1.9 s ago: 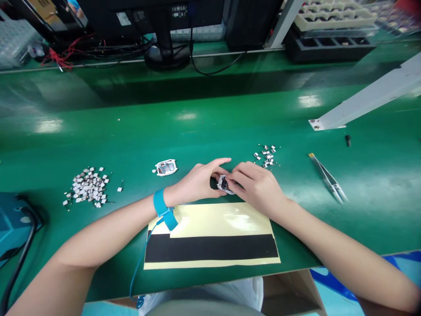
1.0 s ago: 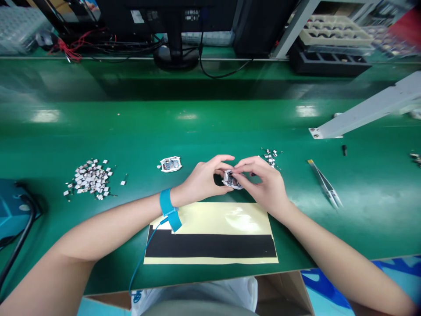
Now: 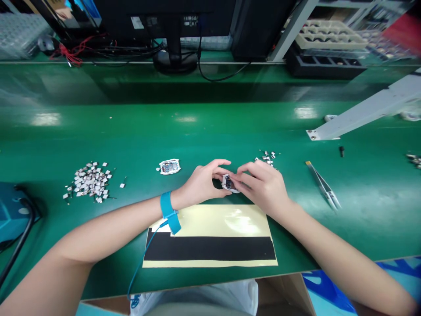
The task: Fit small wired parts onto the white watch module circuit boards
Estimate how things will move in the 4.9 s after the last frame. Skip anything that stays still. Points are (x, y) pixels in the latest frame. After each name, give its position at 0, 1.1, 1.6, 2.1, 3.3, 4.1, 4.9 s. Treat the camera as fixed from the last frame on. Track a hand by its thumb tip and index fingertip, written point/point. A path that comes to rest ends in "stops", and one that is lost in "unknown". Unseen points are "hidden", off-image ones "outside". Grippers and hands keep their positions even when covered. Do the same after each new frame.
white watch module: (230, 183) (170, 168) stops
white watch module: (330, 118) hidden (322, 112) (267, 161) (236, 176) (245, 176) (251, 181)
left hand: (233, 195)/(233, 165) (171, 172)/(176, 156) (262, 160)/(262, 160) (231, 152)/(236, 148) (228, 193)/(231, 193) (226, 186)/(228, 184) (228, 182)/(229, 183)

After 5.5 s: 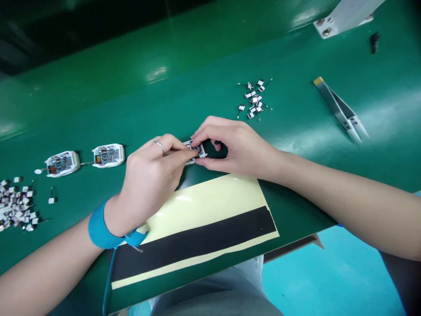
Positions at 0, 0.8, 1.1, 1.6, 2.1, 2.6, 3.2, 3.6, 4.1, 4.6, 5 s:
small black pick tool: hidden hidden hidden hidden hidden (216, 134) (214, 140) (217, 141) (219, 139) (217, 142) (211, 145)
left hand: (190, 155)/(198, 155) (192, 159)/(197, 156) (192, 158)/(197, 158) (191, 157)/(197, 158) (190, 157)/(194, 159) (186, 159)/(192, 161) (185, 160)/(192, 160) (188, 158)/(189, 163) (189, 156)/(192, 158) (189, 156)/(191, 159) (188, 156)/(188, 162)
right hand: (200, 159)/(195, 151) (202, 158)/(197, 152) (201, 159)/(197, 153) (201, 158)/(197, 152) (200, 156)/(193, 142) (210, 143)/(204, 134) (208, 147)/(213, 144) (208, 148)/(219, 150) (211, 145)/(218, 147) (206, 146)/(213, 147) (203, 149)/(212, 153)

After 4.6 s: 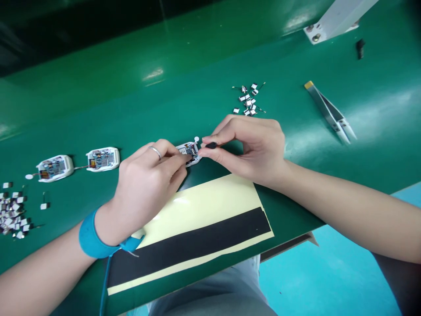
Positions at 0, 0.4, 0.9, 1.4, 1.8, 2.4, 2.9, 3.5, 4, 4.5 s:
white watch module: (189, 154) (187, 153) (184, 154) (185, 155) (184, 155) (181, 156) (177, 157) (163, 176) (164, 184) (113, 183)
small black pick tool: (210, 146) (205, 149) (205, 150) (206, 149) (205, 151) (203, 155) (200, 152) hidden hidden hidden
left hand: (184, 160)/(187, 162) (183, 160)/(184, 165) (181, 160)/(181, 166) (182, 160)/(181, 165) (182, 161)/(179, 168) (182, 162)/(182, 166) (181, 162)/(182, 167) (189, 176)/(177, 124) (183, 185)/(194, 134) (178, 179)/(159, 107)
right hand: (200, 150)/(207, 151) (197, 153)/(207, 156) (198, 156)/(205, 157) (199, 157)/(207, 154) (197, 158)/(207, 156) (197, 156)/(206, 162) (194, 156)/(207, 162) (205, 127)/(211, 133) (187, 166)/(192, 169) (170, 147)/(179, 152)

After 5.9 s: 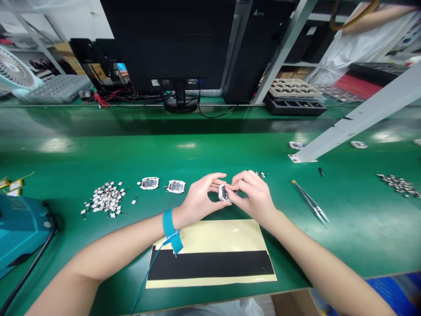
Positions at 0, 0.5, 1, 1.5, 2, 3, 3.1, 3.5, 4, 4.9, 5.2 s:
white watch module: (224, 193) (223, 196) (223, 192) (167, 170) (162, 174) stops
white watch module: (296, 145) (296, 145) (296, 145) hidden hidden (231, 190) (230, 190) (226, 187) stops
left hand: (231, 205)/(226, 177) (230, 205)/(226, 178) (230, 201)/(225, 175) (173, 172)/(169, 162) (234, 172)/(244, 178) (215, 176)/(219, 164) (216, 175)/(218, 165) (224, 197)/(231, 197) (223, 193)/(233, 181) (228, 193)/(231, 193) (226, 188)/(227, 188)
right hand: (228, 187)/(230, 191) (227, 188)/(229, 192) (224, 187)/(225, 190) (267, 135)/(267, 129) unknown

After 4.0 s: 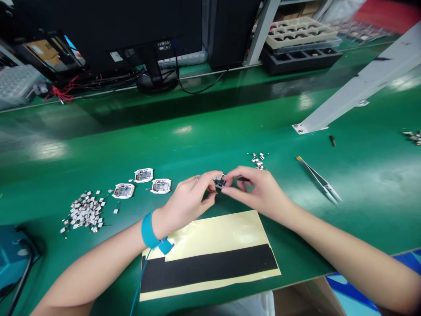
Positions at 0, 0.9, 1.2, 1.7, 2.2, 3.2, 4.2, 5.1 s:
left hand: (211, 191)/(220, 175) (216, 192)/(219, 191) (215, 183)/(217, 181) (216, 185)/(219, 182) (218, 187)/(220, 186) (219, 186)/(217, 184) stops
right hand: (225, 187)/(225, 181) (221, 196)/(222, 190) (218, 188)/(217, 174) (218, 189)/(215, 173) (218, 189)/(215, 174) (218, 188)/(216, 173) (218, 188)/(217, 175) (224, 182)/(220, 174)

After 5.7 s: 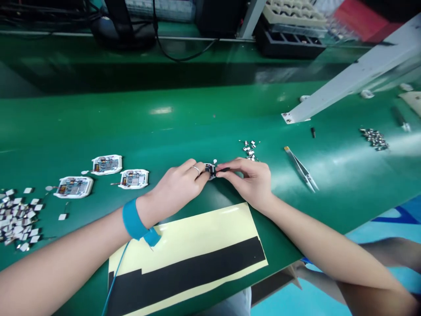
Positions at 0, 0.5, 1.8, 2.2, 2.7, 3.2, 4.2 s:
white watch module: (209, 170) (208, 171) (207, 180) (212, 180) (208, 177) (208, 179) (139, 160)
left hand: (199, 176)/(206, 172) (199, 178)/(203, 175) (210, 190)/(216, 152) (216, 192)/(216, 151) (214, 190)/(211, 156) (212, 192)/(210, 160) (147, 159)/(148, 145)

